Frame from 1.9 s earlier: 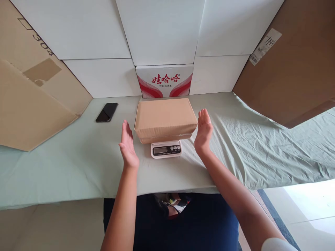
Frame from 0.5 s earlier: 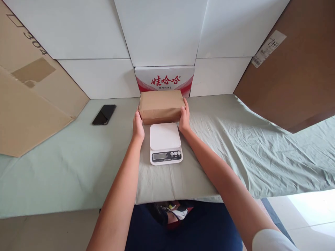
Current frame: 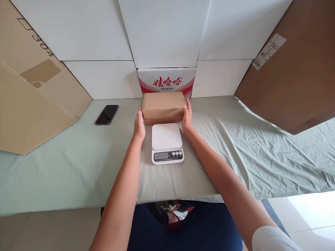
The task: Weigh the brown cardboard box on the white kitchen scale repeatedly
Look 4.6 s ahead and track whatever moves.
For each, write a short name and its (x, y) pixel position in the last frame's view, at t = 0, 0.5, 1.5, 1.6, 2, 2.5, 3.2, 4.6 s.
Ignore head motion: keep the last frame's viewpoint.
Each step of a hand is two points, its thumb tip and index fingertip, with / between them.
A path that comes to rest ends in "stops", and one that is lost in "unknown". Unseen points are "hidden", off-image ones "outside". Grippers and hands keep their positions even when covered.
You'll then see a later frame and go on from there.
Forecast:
small brown cardboard box: (164, 107) (164, 107) (164, 104) (163, 102) (172, 119) (169, 123) stops
left hand: (137, 111)/(143, 105) (129, 110)/(138, 104) (139, 112)/(143, 103) (138, 114)/(139, 101) (136, 140)/(142, 119) (135, 145)/(142, 126) (138, 147)/(141, 127) (109, 149)/(125, 126)

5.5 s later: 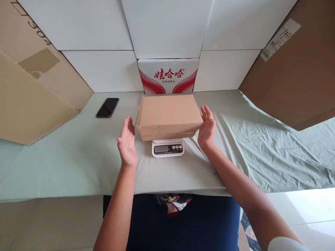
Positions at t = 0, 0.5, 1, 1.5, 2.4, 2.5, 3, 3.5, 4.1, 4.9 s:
small brown cardboard box: (169, 117) (169, 117) (168, 117) (168, 117) (164, 100) (165, 101) (165, 102) (166, 102) (165, 102) (164, 98)
left hand: (114, 139)/(128, 118) (130, 139)/(134, 117) (131, 140)/(143, 120) (130, 141)/(141, 118) (136, 105)/(145, 98) (138, 105)/(146, 99) (138, 106)/(146, 100) (131, 105)/(138, 98) (138, 106)/(146, 99) (135, 112)/(138, 98)
right hand: (211, 115)/(204, 105) (202, 121)/(198, 108) (197, 122)/(193, 109) (197, 121)/(197, 106) (187, 100)/(187, 90) (187, 100)/(187, 91) (187, 101)/(186, 92) (196, 97)/(197, 90) (188, 99)/(188, 92) (190, 101)/(192, 88)

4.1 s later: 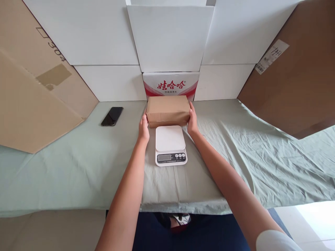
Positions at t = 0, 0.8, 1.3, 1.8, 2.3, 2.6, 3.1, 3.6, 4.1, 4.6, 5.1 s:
small brown cardboard box: (168, 112) (168, 108) (170, 122) (170, 126) stops
left hand: (143, 115)/(149, 108) (140, 121)/(143, 108) (140, 144)/(141, 123) (139, 150)/(139, 127) (140, 149)/(141, 127) (139, 149)/(141, 127) (134, 149)/(134, 126) (135, 148)/(137, 126) (137, 148)/(138, 126) stops
right hand: (190, 109)/(189, 101) (193, 111)/(194, 99) (196, 128)/(199, 113) (197, 131)/(199, 116) (199, 132)/(199, 116) (198, 131)/(199, 117) (208, 127)/(205, 116) (210, 126)/(204, 116) (210, 127)/(202, 117) (207, 127)/(200, 117) (205, 128)/(200, 117)

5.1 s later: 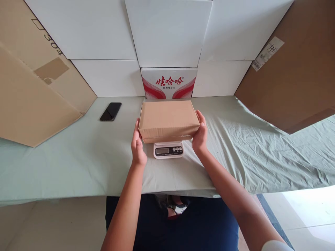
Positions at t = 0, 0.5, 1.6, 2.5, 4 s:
small brown cardboard box: (169, 121) (169, 121) (166, 106) stops
left hand: (138, 140)/(137, 120) (140, 138)/(139, 120) (145, 110)/(145, 102) (138, 109)/(140, 102) (143, 110)/(150, 106)
right hand: (201, 122)/(197, 112) (198, 122)/(196, 110) (187, 104)/(185, 97) (191, 103)/(190, 97) (185, 106)/(186, 97)

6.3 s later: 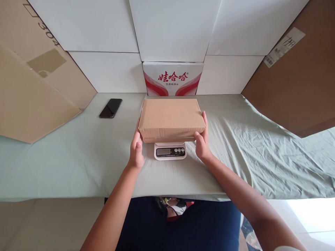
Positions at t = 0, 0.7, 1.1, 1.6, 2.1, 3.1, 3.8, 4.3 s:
small brown cardboard box: (172, 121) (172, 120) (172, 120) (172, 121) (172, 120) (172, 120) (171, 120) (172, 112)
left hand: (138, 142)/(144, 121) (137, 139)/(145, 122) (137, 138)/(146, 123) (136, 137)/(147, 123) (136, 137)/(148, 124) (135, 137)/(147, 123) (137, 139)/(142, 120) (128, 121)/(143, 106)
right hand: (195, 131)/(204, 111) (195, 131)/(202, 113) (195, 132)/(200, 114) (195, 132)/(197, 116) (195, 131)/(199, 115) (197, 131)/(202, 114) (196, 130)/(201, 113) (195, 119)/(202, 101)

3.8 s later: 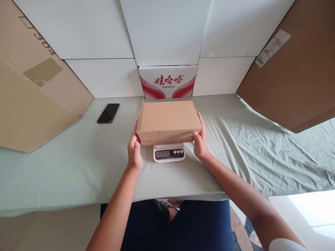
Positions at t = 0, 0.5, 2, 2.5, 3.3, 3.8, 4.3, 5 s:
small brown cardboard box: (169, 123) (169, 114) (165, 107) stops
left hand: (136, 142)/(140, 124) (126, 125)/(140, 110) (139, 109)/(147, 102) (136, 109)/(143, 103) (136, 109)/(144, 103) (137, 109)/(145, 103) (142, 109)/(144, 102) (146, 110)/(143, 101)
right hand: (194, 131)/(198, 114) (192, 120)/(198, 103) (181, 108)/(187, 96) (185, 106)/(191, 97) (184, 106)/(189, 96) (185, 106)/(187, 97) stops

